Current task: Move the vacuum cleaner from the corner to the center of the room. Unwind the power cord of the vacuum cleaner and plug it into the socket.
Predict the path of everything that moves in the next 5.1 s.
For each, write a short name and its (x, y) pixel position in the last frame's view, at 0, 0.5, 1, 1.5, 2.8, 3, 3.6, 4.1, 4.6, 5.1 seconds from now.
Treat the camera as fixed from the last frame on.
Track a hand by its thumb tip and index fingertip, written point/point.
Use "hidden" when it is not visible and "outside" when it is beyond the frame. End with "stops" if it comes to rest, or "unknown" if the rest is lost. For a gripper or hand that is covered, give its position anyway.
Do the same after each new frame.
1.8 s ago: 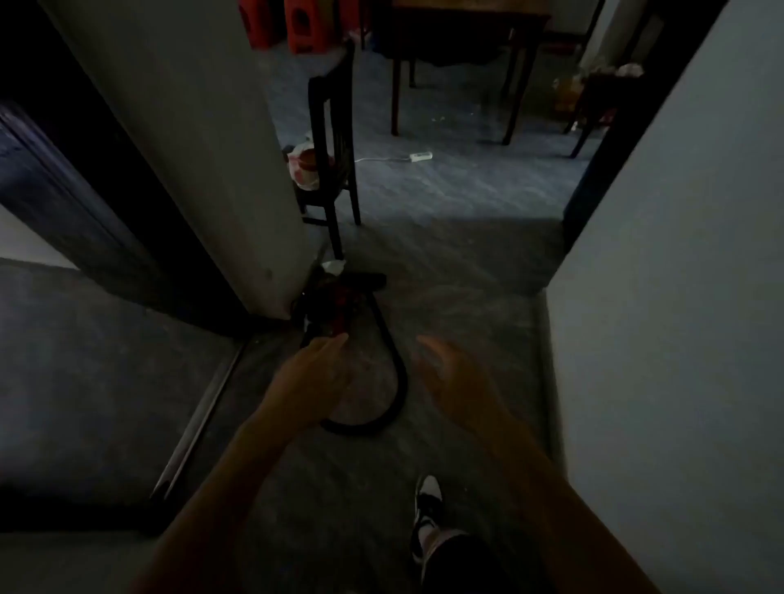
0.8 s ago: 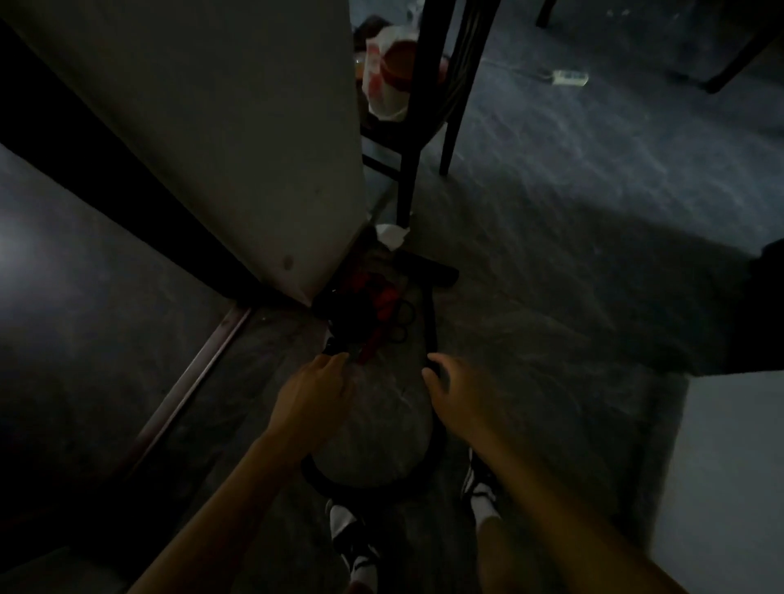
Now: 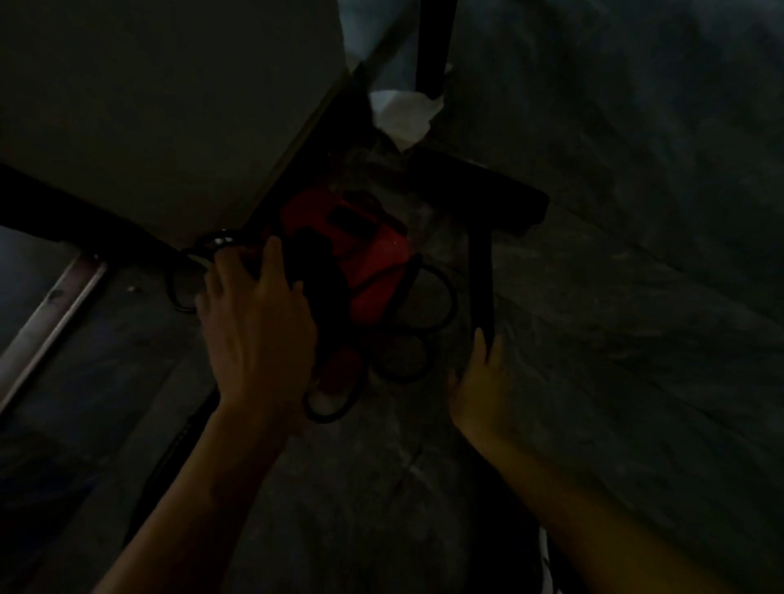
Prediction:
red canister vacuum cleaner: (325, 276) (352, 284) hidden hidden hidden hidden outside outside outside outside
black vacuum wand with floor nozzle and hose: (481, 294) (515, 297) outside hidden hidden outside outside outside outside outside
black power cord with plug: (374, 337) (407, 363) hidden hidden hidden hidden outside outside outside outside
left hand: (296, 290)/(270, 245) (353, 295)/(330, 253) unknown
right hand: (451, 367)/(481, 328) (498, 370)/(532, 336) unknown

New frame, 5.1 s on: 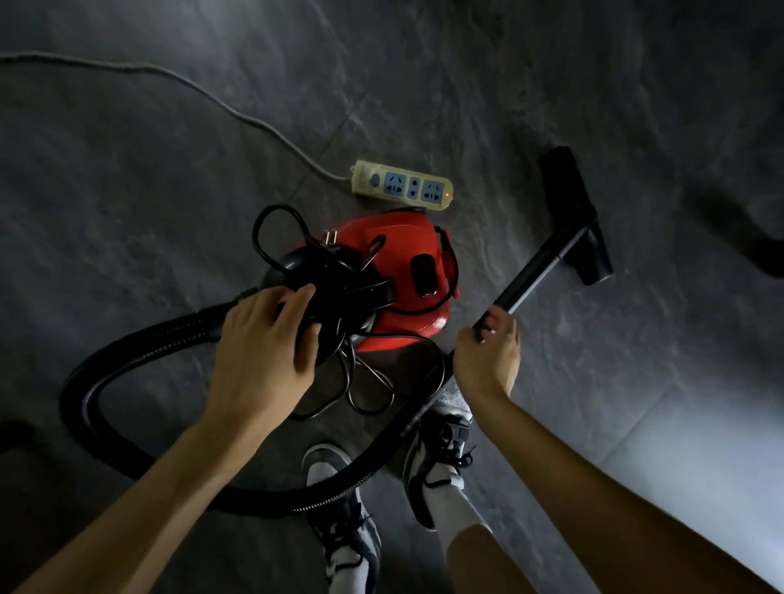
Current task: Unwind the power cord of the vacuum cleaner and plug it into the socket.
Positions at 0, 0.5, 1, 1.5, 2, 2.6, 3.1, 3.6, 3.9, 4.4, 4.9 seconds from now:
black vacuum wand with floor nozzle and hose: (529, 277) (511, 303) stops
black power cord with plug: (353, 365) (328, 317) (327, 336) (348, 360) (374, 376) (388, 402) (370, 421) (367, 423) (406, 494) outside outside
left hand: (312, 325)/(304, 289) (284, 322)/(295, 312) (283, 330)/(287, 303) (284, 322)/(285, 303) (288, 325)/(288, 301) (255, 349)/(288, 336) (377, 419)/(388, 370) (368, 416)/(405, 389) (360, 414)/(390, 426) (376, 501)/(389, 511) outside
right hand: (468, 329)/(484, 309) (305, 320)/(335, 316) (316, 331)/(340, 338) (345, 362)/(363, 353) (375, 388)/(381, 386) (406, 428)/(393, 414) (359, 430)/(384, 400) (387, 415)/(391, 420) (460, 446)/(459, 435) (618, 529)/(610, 585) outside

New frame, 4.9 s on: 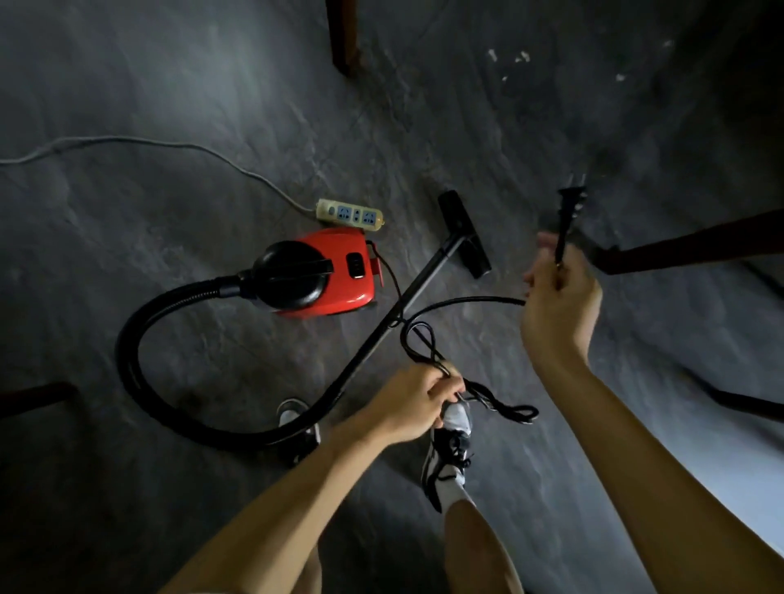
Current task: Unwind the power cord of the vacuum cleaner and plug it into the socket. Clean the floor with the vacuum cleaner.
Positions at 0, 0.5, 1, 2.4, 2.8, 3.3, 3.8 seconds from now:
black power cord with plug: (453, 361) (477, 275) (397, 242) (420, 273) (421, 274) (424, 280) (423, 270)
left hand: (459, 375)/(457, 391) (450, 379)/(440, 370) (321, 267)/(321, 264) (320, 223)/(315, 227) (351, 213)/(343, 205) (358, 237)/(361, 242) (363, 283)/(368, 276)
right hand: (552, 247)/(534, 236) (613, 29)/(572, 41) (419, 82)/(414, 95) (374, 213)/(373, 212) (366, 222)/(365, 217) (366, 227)/(362, 213) (458, 326)/(452, 321)

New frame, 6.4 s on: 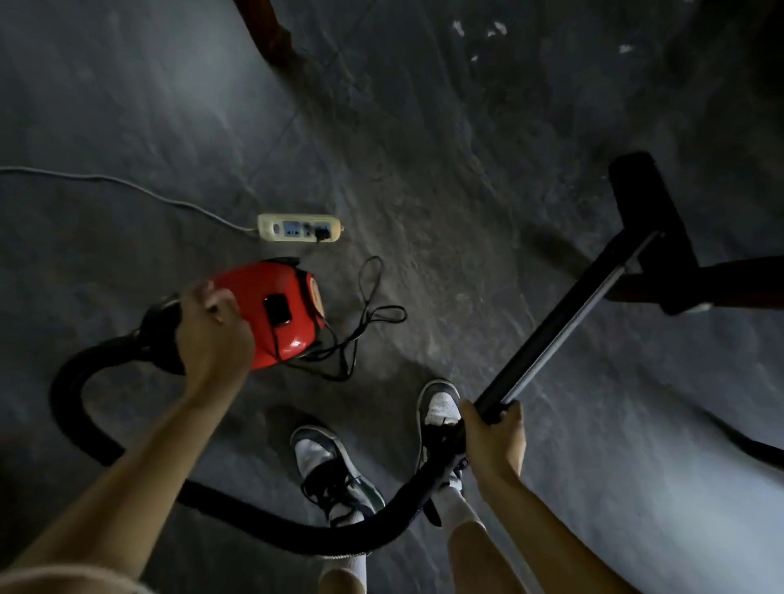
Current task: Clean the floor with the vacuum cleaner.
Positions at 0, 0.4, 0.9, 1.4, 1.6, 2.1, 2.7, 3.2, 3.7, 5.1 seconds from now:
black vacuum wand with floor nozzle and hose: (564, 321) (514, 210) (487, 188) (515, 138) (522, 95) (526, 21) (488, 50) (456, 112) (477, 130) (616, 25)
left hand: (217, 294)/(206, 286) (253, 362)/(254, 331) (288, 340)/(287, 293) (306, 318)/(303, 277) (365, 232)/(367, 204) (427, 111)/(429, 95) (465, 81)/(457, 87) (440, 108)/(435, 118) (438, 113)/(437, 114) (512, 75)/(507, 68)
right hand: (466, 401)/(485, 410) (450, 302)/(466, 293) (461, 241)/(450, 266) (475, 201)/(473, 213) (492, 150)/(501, 164) (507, 50)/(522, 51) (476, 97)/(506, 71) (462, 164)/(483, 133) (478, 185)/(501, 149) (589, 55)/(610, 41)

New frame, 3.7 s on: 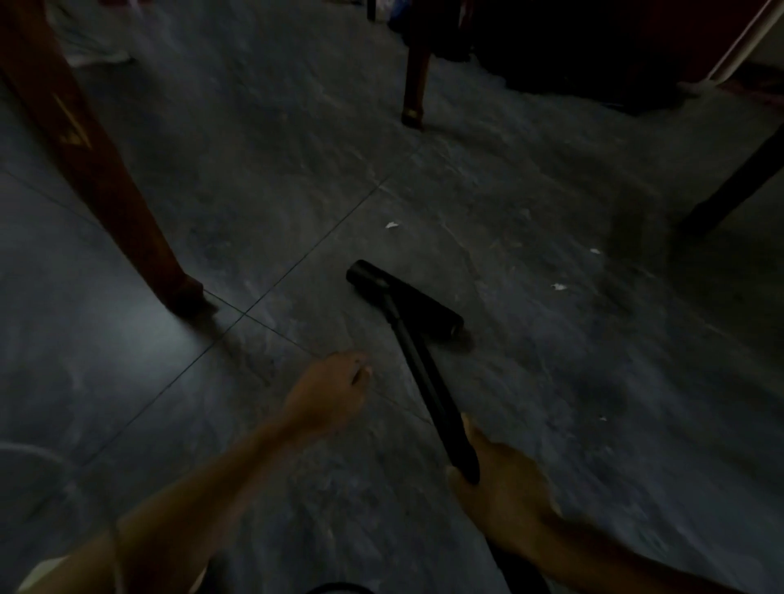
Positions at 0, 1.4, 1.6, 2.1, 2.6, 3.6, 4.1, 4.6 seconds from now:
black vacuum wand with floor nozzle and hose: (425, 374) (550, 264) (601, 288) (549, 320) (557, 357) (494, 370) (483, 256) (418, 263)
left hand: (367, 360)/(369, 360) (455, 312)/(448, 306) (501, 316)/(491, 322) (543, 342)/(530, 343) (556, 367)/(538, 344) (489, 370)/(475, 346) (422, 302)/(414, 288) (395, 288)/(387, 282)
right hand: (441, 456)/(463, 398) (533, 290)/(547, 278) (582, 315)/(604, 303) (545, 371)/(555, 348) (563, 428)/(581, 391) (478, 429)/(498, 390) (466, 280)/(488, 271) (427, 312)/(444, 278)

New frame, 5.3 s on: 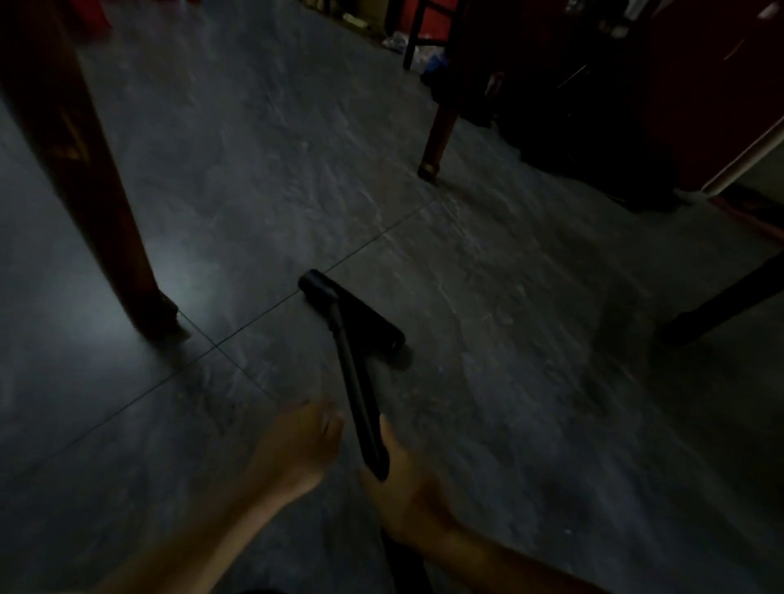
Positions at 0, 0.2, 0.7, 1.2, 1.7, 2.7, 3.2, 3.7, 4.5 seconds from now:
black vacuum wand with floor nozzle and hose: (358, 386) (392, 354) (265, 561) (294, 438) (296, 500) outside outside outside (634, 448)
left hand: (340, 401)/(341, 406) (316, 436)/(317, 427) (243, 541)/(258, 513) (155, 586)/(182, 559) outside outside outside outside (535, 509)/(516, 485)
right hand: (343, 453)/(380, 407) (382, 411)/(414, 375) outside (281, 529)/(328, 461) outside/(339, 510) outside outside outside (619, 461)/(643, 446)

